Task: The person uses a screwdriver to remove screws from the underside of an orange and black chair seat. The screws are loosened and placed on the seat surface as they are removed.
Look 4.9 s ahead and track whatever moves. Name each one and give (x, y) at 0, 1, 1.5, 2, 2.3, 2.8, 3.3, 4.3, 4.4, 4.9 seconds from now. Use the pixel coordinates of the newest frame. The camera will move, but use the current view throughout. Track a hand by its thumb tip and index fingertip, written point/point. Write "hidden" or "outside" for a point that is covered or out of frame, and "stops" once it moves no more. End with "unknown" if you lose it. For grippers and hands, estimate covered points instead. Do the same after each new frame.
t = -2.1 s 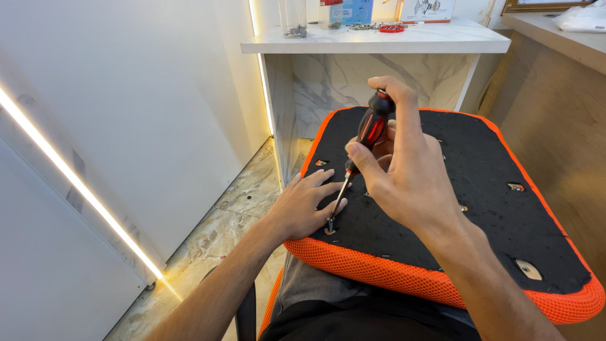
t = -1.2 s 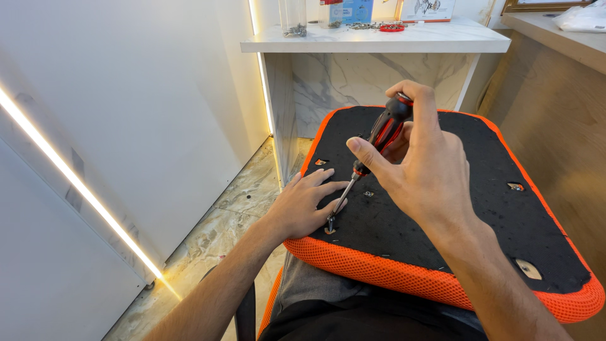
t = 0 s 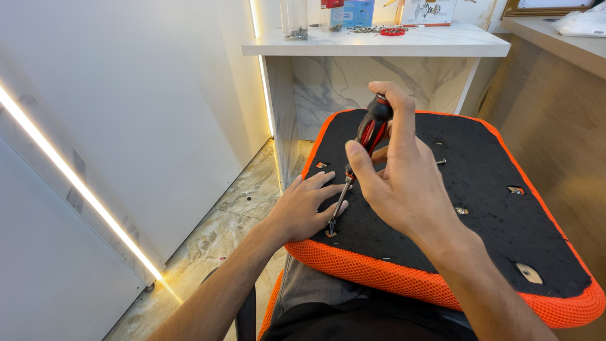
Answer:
red and black screwdriver: (365, 144) (369, 149) (377, 144) (370, 144) (376, 144) (373, 143) (360, 150) (352, 140) (349, 146) (360, 141)
right hand: (352, 148)/(382, 87) (346, 152)/(380, 91) (368, 139)/(394, 86) (360, 152)/(381, 86) (365, 145)/(392, 91) (363, 150)/(387, 85) (337, 159)/(370, 96) (340, 149)/(356, 84) (328, 156)/(348, 90) (344, 144)/(368, 89)

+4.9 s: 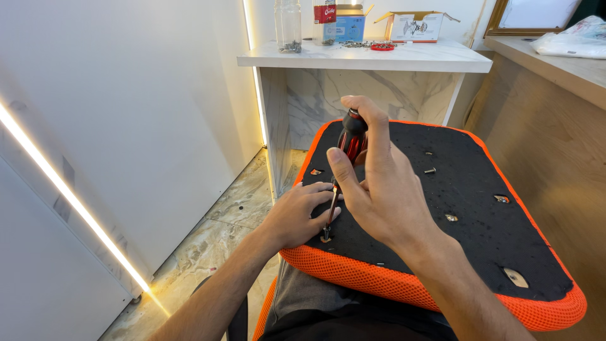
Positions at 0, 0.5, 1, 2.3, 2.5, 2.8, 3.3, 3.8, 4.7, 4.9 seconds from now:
red and black screwdriver: (348, 152) (355, 150) (364, 155) (356, 154) (355, 155) (360, 153) (365, 157) (366, 153) (361, 156) (368, 156)
right hand: (333, 154)/(355, 102) (343, 156)/(363, 94) (350, 162)/(378, 105) (340, 158)/(372, 102) (342, 165)/(371, 108) (344, 163)/(363, 97) (345, 165)/(377, 106) (350, 155)/(379, 99) (348, 165)/(373, 110) (354, 156)/(381, 104)

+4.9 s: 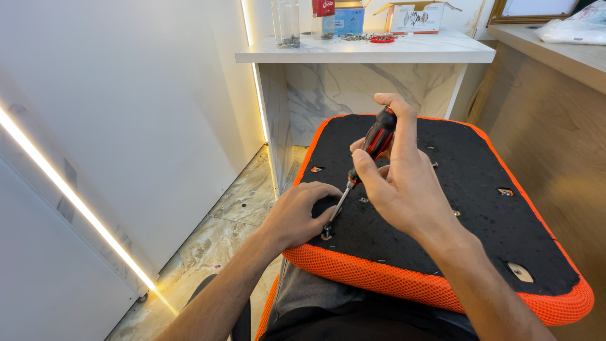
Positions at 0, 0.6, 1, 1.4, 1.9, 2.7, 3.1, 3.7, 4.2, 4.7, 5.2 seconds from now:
red and black screwdriver: (369, 151) (370, 153) (364, 153) (371, 155) (371, 152) (361, 152) (352, 157) (359, 151) (352, 155) (358, 155) (356, 151)
left hand: (337, 210)/(339, 198) (338, 209)/(338, 199) (337, 210)/(338, 200) (339, 211)/(339, 199) (337, 210)/(339, 199) (335, 209)/(336, 198) (336, 212)/(337, 201) (337, 211)/(338, 199) (337, 211)/(337, 199) (336, 213)/(337, 201) (318, 237)/(329, 228)
right hand: (355, 151)/(381, 98) (357, 155)/(388, 105) (349, 157)/(380, 107) (356, 158)/(391, 112) (362, 150)/(391, 96) (347, 161)/(373, 97) (338, 169)/(364, 110) (350, 161)/(366, 94) (339, 170)/(358, 104) (344, 160)/(374, 104) (342, 155)/(366, 97)

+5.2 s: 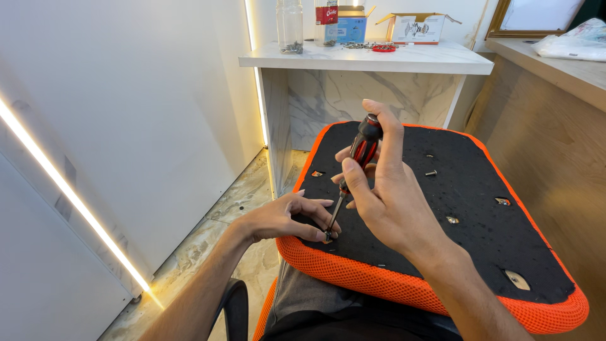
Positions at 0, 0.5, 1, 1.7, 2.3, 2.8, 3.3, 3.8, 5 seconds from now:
left hand: (318, 241)/(329, 232) (321, 244)/(325, 236) (321, 245)/(329, 234) (322, 244)/(328, 236) (323, 246)/(326, 237) (325, 203)/(328, 226) (324, 202)/(329, 224) (326, 226)/(330, 227) (326, 240)/(327, 234)
right hand: (345, 160)/(369, 104) (345, 166)/(373, 108) (348, 161)/(372, 109) (342, 164)/(375, 113) (342, 163)/(369, 106) (347, 165)/(380, 114) (352, 161)/(380, 107) (352, 162)/(372, 103) (347, 163)/(382, 110)

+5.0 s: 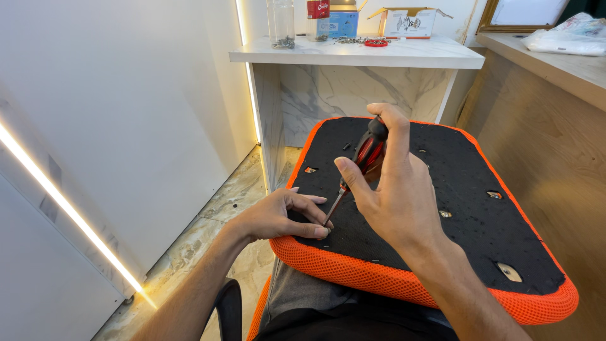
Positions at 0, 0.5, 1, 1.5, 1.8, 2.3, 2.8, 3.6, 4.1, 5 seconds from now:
left hand: (321, 237)/(322, 230) (322, 238)/(323, 231) (321, 237)/(324, 230) (321, 238)/(324, 230) (323, 239)/(324, 232) (320, 239)/(321, 232) (322, 238)/(322, 231) (322, 239)/(322, 232) (322, 239)/(324, 230) (321, 224)/(333, 219)
right hand: (342, 158)/(377, 105) (341, 165)/(374, 101) (362, 158)/(388, 108) (357, 161)/(391, 111) (350, 163)/(380, 109) (345, 163)/(377, 105) (350, 162)/(374, 106) (339, 166)/(363, 104) (360, 163)/(390, 114) (355, 163)/(380, 105)

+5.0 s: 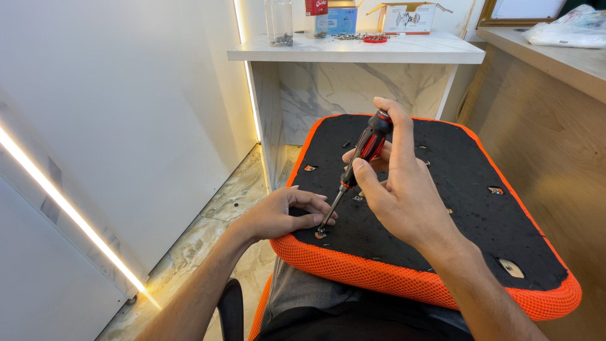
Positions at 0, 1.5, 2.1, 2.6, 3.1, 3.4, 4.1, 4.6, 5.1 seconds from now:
left hand: (322, 223)/(333, 217) (338, 196)/(339, 189) (337, 195)/(337, 191) (338, 196)/(335, 192) (336, 198)/(338, 188) (339, 197)/(337, 190) stops
right hand: (355, 161)/(379, 101) (354, 162)/(371, 99) (341, 165)/(375, 113) (337, 168)/(361, 101) (342, 167)/(371, 109) (341, 164)/(368, 106) (352, 158)/(379, 102) (347, 165)/(383, 111) (351, 164)/(383, 112)

